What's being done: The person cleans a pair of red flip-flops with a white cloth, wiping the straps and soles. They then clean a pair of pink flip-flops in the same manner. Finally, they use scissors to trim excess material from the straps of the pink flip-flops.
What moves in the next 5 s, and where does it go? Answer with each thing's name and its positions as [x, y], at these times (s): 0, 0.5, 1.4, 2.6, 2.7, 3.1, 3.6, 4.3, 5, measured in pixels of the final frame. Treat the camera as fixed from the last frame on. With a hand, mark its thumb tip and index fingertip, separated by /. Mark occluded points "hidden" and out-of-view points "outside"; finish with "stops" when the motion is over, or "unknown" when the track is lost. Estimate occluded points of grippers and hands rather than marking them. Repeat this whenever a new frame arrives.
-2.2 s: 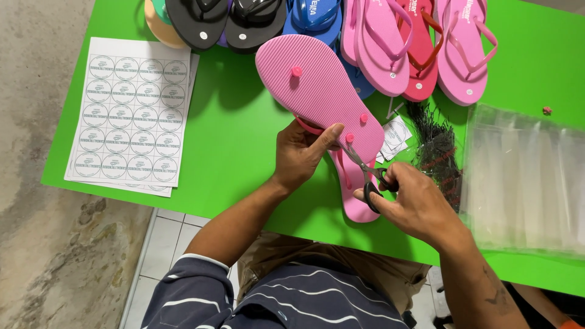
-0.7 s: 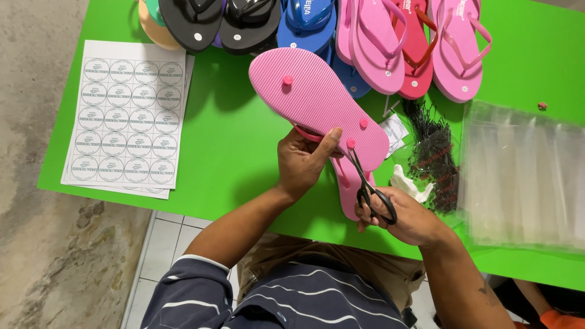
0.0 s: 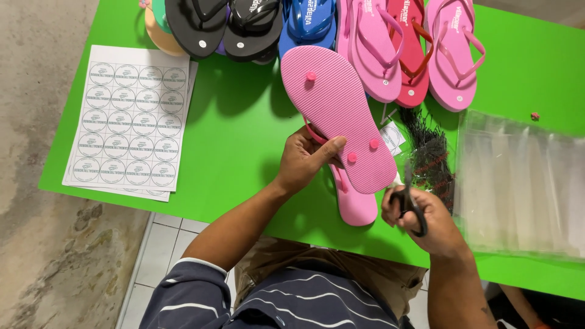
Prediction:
pink flip-flop with green flower: [337, 119] [357, 132] [340, 152] [282, 153] stops
pink flip-flop with pale pink flower: [347, 187] [347, 187] [347, 187] [347, 187] [347, 187] [375, 166] [371, 159] [340, 146] [381, 184]
black-handled scissors: [408, 196] [425, 164] [410, 172] [478, 193] [483, 195] [471, 204] [463, 212] [459, 209] [463, 170]
left hand: [343, 139]/[340, 139] [355, 153]/[354, 141] [288, 115]/[299, 141] [321, 120]/[312, 131] [334, 128]/[322, 139] [341, 144]/[329, 150] [323, 134]/[324, 121] [313, 131]/[316, 124] [349, 145]/[342, 149]
right hand: [400, 217]/[392, 217] [385, 170]/[407, 159] [375, 178]/[393, 169] [448, 187]/[441, 196] [456, 189]/[446, 197] [444, 200]/[436, 207] [438, 207]/[432, 210] [435, 205]/[431, 206] [443, 173]/[468, 180]

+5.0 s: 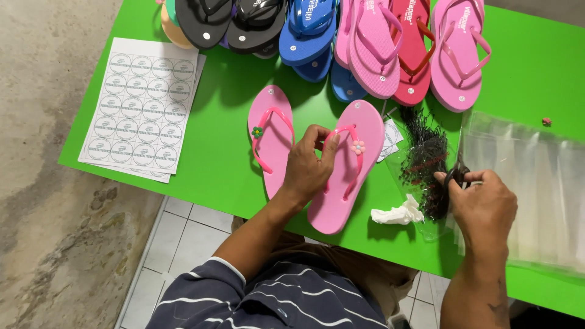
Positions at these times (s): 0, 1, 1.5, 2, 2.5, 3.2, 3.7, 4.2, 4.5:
pink flip-flop with pale pink flower: [346, 166] [342, 169] [356, 157] [347, 138] [341, 139] [337, 135] [324, 124] [320, 128] [311, 121]
black-handled scissors: [458, 171] [440, 163] stops
crumpled white cloth: [399, 213] [397, 183] [389, 172] [421, 136] [354, 111] [368, 109] [360, 129] [352, 115] [334, 120]
left hand: [337, 137]/[332, 142] [339, 131]/[318, 129] [358, 124]/[354, 122] [353, 119]/[348, 114] [351, 120]/[342, 125] [335, 110]/[333, 118] [317, 93]/[317, 104] [311, 103]/[332, 85] [303, 93]/[327, 89]
right hand: [437, 173]/[464, 182] [397, 186]/[398, 180] [378, 173]/[382, 159] [428, 127]/[419, 120] [351, 98]/[368, 125] [373, 105]/[364, 127] [336, 124]/[361, 134] [368, 103]/[345, 135] [318, 124]/[321, 143]

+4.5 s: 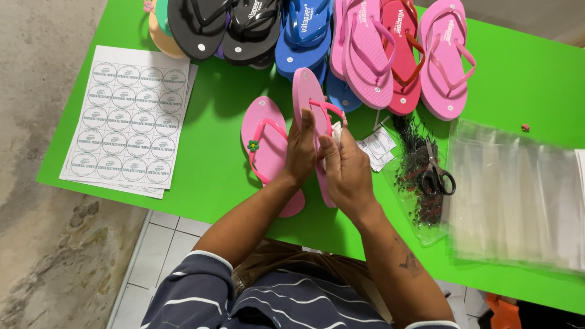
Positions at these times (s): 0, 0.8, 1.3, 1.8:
pink flip-flop with pale pink flower: [315, 135] [304, 125] [330, 144] [324, 135]
crumpled white cloth: [337, 133] [320, 156] [348, 131] [325, 171]
left hand: [306, 108]/[329, 103] [280, 87]/[323, 78] [305, 102]/[355, 111] [295, 91]/[345, 104]
right hand: [322, 138]/[323, 155] [312, 162]/[325, 166] [343, 148]/[350, 133] [322, 182]/[322, 179]

